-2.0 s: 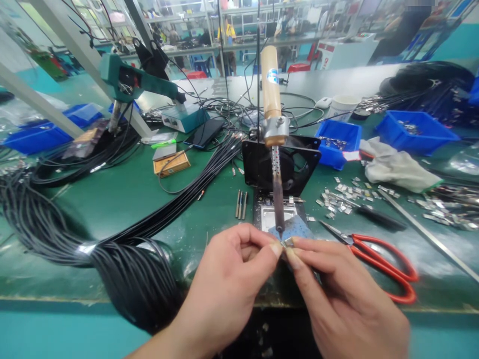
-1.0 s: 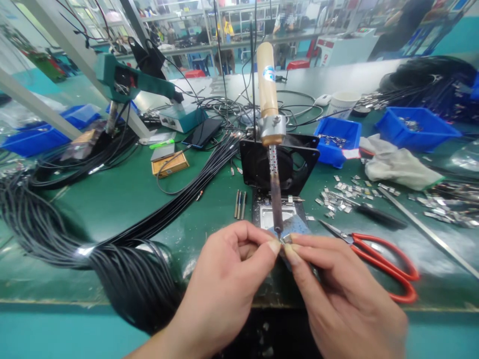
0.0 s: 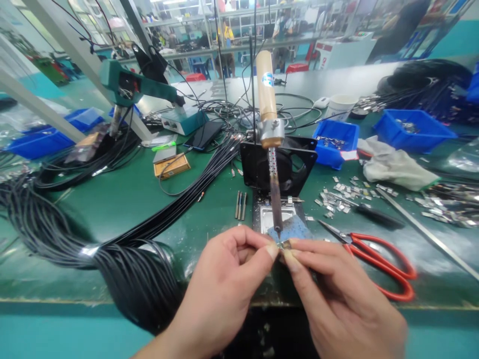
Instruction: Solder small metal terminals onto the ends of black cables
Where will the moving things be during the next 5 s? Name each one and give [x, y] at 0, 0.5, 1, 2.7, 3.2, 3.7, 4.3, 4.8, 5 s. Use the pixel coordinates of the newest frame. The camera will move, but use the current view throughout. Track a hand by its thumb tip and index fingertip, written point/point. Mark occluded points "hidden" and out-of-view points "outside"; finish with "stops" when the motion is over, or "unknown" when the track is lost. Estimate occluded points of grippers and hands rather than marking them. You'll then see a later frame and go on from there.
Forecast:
black cable: [277, 247] [290, 316] [290, 345] outside outside outside stops
small metal terminal: [285, 244] [297, 303] [301, 342] outside [312, 356] outside outside outside outside
left hand: [279, 242]/[274, 256] [298, 309]/[295, 316] [296, 346]/[294, 350] unknown
right hand: [294, 261]/[288, 261] [305, 300]/[307, 308] [317, 328]/[317, 335] [374, 290]/[362, 292] [324, 349]/[320, 351] outside outside outside outside

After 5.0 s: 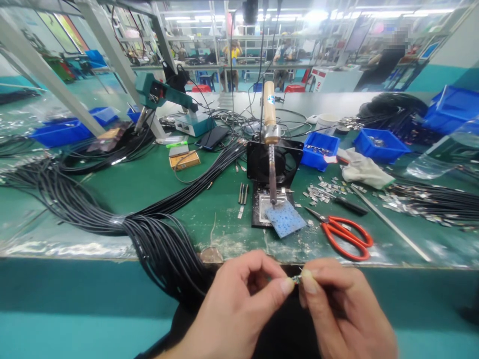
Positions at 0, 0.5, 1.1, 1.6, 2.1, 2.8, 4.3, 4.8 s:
black cable: [290, 281] [288, 278] [283, 266] [276, 241] [273, 220] [271, 212] stops
small metal terminal: [296, 279] [294, 277] [290, 264] [283, 246] [278, 221] [277, 214] stops
left hand: [297, 277]/[288, 292] [295, 277]/[289, 292] [290, 260]/[283, 276] [279, 237]/[275, 250] [275, 216]/[272, 227] [275, 209]/[271, 220] stops
right hand: [309, 284]/[309, 284] [305, 284]/[305, 284] [300, 274]/[296, 274] [296, 253]/[294, 252] [285, 235]/[281, 232] [282, 226]/[278, 223] [281, 220]/[276, 218] [281, 222]/[276, 220]

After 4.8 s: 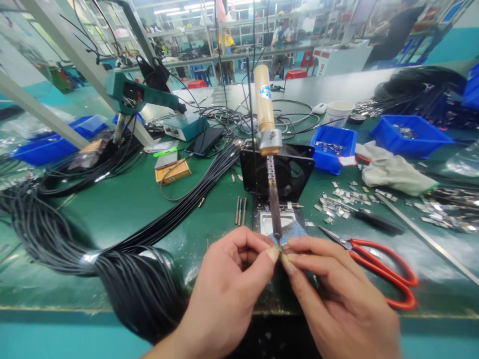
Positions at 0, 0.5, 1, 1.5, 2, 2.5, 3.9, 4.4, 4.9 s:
black cable: [277, 250] [277, 253] [283, 305] outside outside [290, 336] [276, 252] [275, 248] [275, 248]
small metal terminal: [284, 247] [284, 250] [290, 296] [301, 350] outside [298, 322] [284, 250] stops
left hand: [281, 245]/[277, 261] [279, 248]/[274, 261] [289, 296]/[282, 313] outside outside [301, 332]/[296, 353] [283, 248]/[270, 258] [283, 242]/[269, 254] [284, 243]/[272, 253]
right hand: [292, 264]/[286, 266] [294, 270]/[291, 270] [301, 298]/[302, 303] [315, 351]/outside outside [303, 320]/[306, 329] [288, 248]/[293, 255] [294, 263]/[292, 262] [290, 262]/[288, 265]

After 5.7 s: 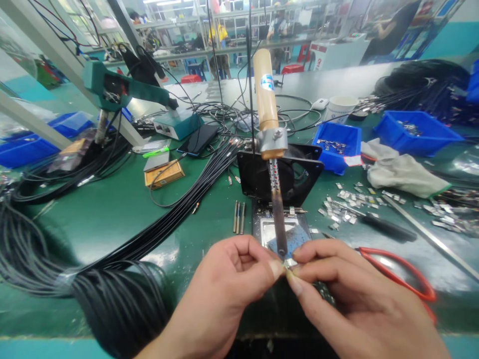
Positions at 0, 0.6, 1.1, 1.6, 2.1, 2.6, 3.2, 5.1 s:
black cable: [281, 266] [282, 265] [282, 268] [280, 266] [281, 265] [279, 264] [292, 300] hidden
small metal terminal: [290, 263] [289, 261] [289, 265] [289, 263] [289, 262] [287, 262] [299, 295] hidden
left hand: [291, 261]/[277, 276] [293, 263]/[274, 278] [288, 265]/[276, 280] [287, 262]/[273, 274] [286, 260]/[273, 274] [287, 258]/[272, 275] [302, 298]/[294, 317] [150, 208]/[150, 204]
right hand: [295, 281]/[296, 291] [291, 275]/[289, 285] [291, 258]/[300, 276] [289, 257]/[296, 275] [290, 257]/[295, 273] [290, 258]/[296, 274] [309, 299]/[319, 308] [417, 252]/[412, 255]

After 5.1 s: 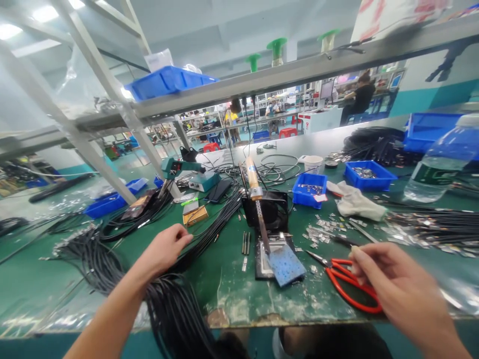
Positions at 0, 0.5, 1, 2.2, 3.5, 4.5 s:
black cable: [190, 239] [219, 269] [278, 330] [294, 344] [284, 347] outside
small metal terminal: hidden hidden hidden [301, 334] [292, 342] outside
right hand: [350, 249]/[357, 255] [351, 251]/[357, 255] [353, 326]/[361, 316] [299, 327]/[311, 358] [296, 337]/[292, 341] outside

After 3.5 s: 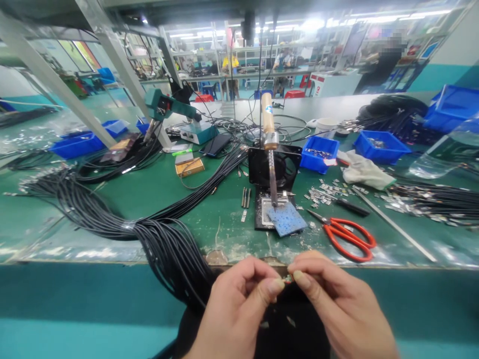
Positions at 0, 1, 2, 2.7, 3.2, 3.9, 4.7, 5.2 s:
black cable: [281, 282] [288, 302] [287, 292] [277, 267] [279, 270] [282, 268] [283, 267] [282, 263]
small metal terminal: [289, 278] [293, 302] [295, 290] [283, 265] [297, 255] [289, 265] stops
left hand: [283, 274]/[281, 290] [283, 295]/[291, 307] [274, 291]/[289, 305] [274, 280]/[283, 283] [276, 269]/[278, 279] [287, 268]/[284, 279] [288, 263]/[279, 275] [288, 258]/[276, 269]
right hand: [293, 275]/[288, 278] [317, 296]/[297, 309] [319, 291]/[297, 292] [293, 267]/[284, 272] [302, 256]/[297, 259] [291, 267]/[287, 275] [291, 263]/[289, 274] [289, 261]/[289, 272]

